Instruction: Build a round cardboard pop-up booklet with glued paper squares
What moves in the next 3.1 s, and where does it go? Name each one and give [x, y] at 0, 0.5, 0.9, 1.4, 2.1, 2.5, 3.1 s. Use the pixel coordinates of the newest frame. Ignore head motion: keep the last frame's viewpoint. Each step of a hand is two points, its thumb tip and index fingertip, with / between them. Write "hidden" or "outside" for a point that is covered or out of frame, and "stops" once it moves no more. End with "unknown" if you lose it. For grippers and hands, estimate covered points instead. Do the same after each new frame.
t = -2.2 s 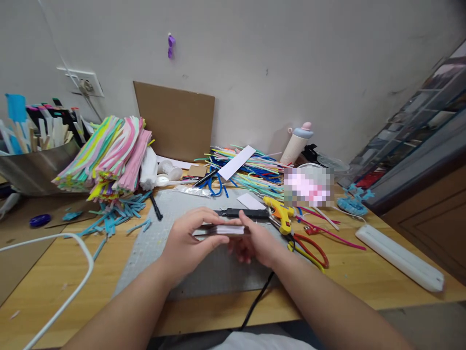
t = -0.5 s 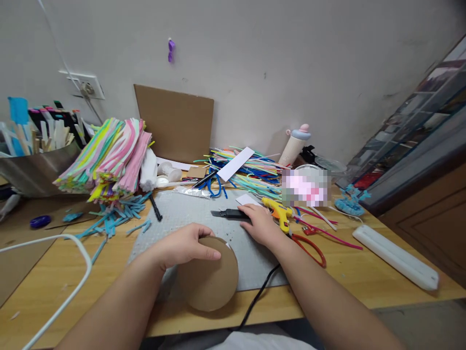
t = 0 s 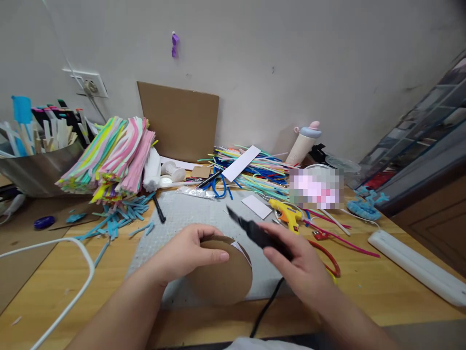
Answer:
round cardboard booklet: [220, 272] [222, 264] [223, 263] [223, 263] [222, 263] [222, 263] [212, 265]
black utility knife: [262, 236] [271, 267] [271, 267] [273, 271] [278, 275] [277, 275] [266, 260]
left hand: [230, 255]/[231, 248] [229, 260]/[232, 253] [229, 260]/[233, 253] [228, 260]/[233, 254] [226, 260]/[233, 254] [228, 260]/[233, 255] [219, 250]/[225, 242]
right hand: [263, 246]/[254, 224] [282, 282]/[267, 252] [284, 281]/[267, 253] [284, 282]/[266, 256] [291, 286]/[274, 259] [289, 284]/[270, 260] [272, 265]/[257, 244]

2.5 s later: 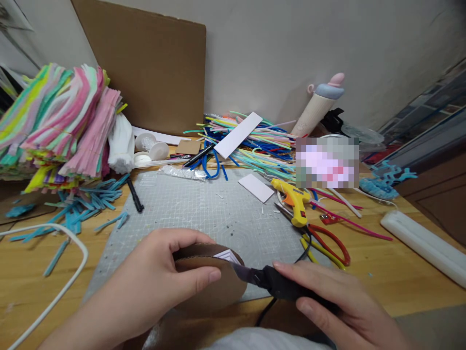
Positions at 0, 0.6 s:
round cardboard booklet: [209, 276] [198, 270]
black utility knife: [284, 285] [268, 259]
left hand: [217, 272]/[224, 262] [208, 249]/[215, 237]
right hand: [299, 298]/[275, 268] [276, 269]/[256, 240]

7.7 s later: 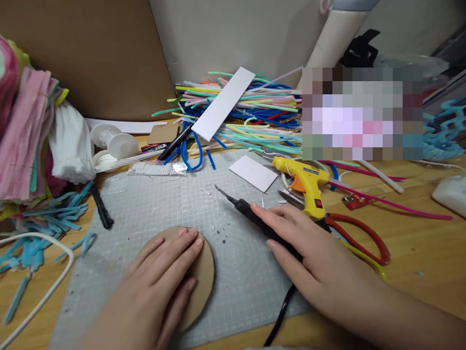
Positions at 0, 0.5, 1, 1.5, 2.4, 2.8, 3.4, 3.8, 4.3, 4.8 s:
round cardboard booklet: [172, 279] [173, 311] [189, 263] [189, 273] [171, 286] [171, 284] [128, 235] [122, 230] [149, 213] [182, 250]
black utility knife: [262, 223] [215, 240] [215, 240] [215, 240] [215, 240] [215, 240] [238, 218] [249, 237] [234, 219] [180, 262]
left hand: [189, 283]/[204, 243] [172, 284]/[158, 245] [169, 267]/[165, 246] [167, 276]/[162, 262] [141, 289]/[147, 278] [150, 287]/[150, 276] [99, 230]/[109, 223] [76, 221]/[101, 210] [127, 220]/[139, 208] [153, 260]/[161, 224]
right hand: [273, 240]/[249, 208] [223, 324]/[210, 265] [202, 269]/[192, 252] [204, 283]/[189, 260] [213, 300]/[186, 305] [212, 292]/[188, 321] [238, 232]/[236, 208] [238, 199]/[223, 211] [226, 224]/[234, 170] [198, 256]/[204, 207]

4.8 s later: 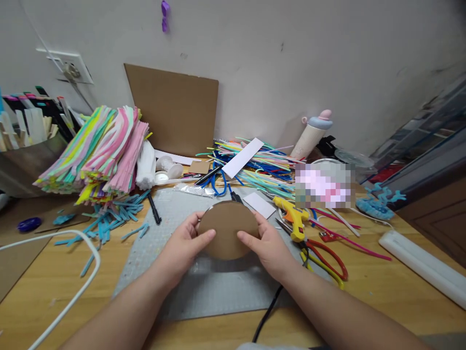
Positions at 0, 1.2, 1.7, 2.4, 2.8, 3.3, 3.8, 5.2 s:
round cardboard booklet: [228, 230] [238, 216] [210, 239] [227, 245] [222, 267] [230, 241] [185, 211] [210, 232]
black utility knife: [237, 199] [237, 199] [237, 199] [237, 199] [237, 199] [237, 199] [237, 199] [267, 205]
left hand: [219, 228]/[214, 217] [205, 219]/[205, 201] [205, 214]/[204, 212] [210, 218]/[209, 205] [203, 217]/[206, 220] [211, 225]/[205, 209] [171, 207]/[174, 200] [199, 223]/[197, 212]
right hand: [239, 232]/[238, 212] [256, 218]/[249, 204] [251, 221]/[246, 210] [242, 247]/[234, 217] [238, 268]/[230, 235] [245, 228]/[240, 214] [271, 211]/[287, 185] [276, 210]/[256, 210]

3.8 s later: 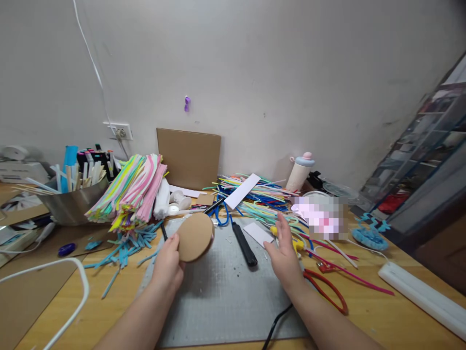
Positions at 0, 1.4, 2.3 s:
round cardboard booklet: [194, 237] [214, 256] [227, 279]
black utility knife: [245, 245] [260, 232] [187, 246]
left hand: [183, 234]/[186, 228] [206, 248]/[204, 239] [193, 235]/[196, 235]
right hand: [265, 238]/[277, 215] [267, 236]/[252, 236] [236, 284]/[223, 266]

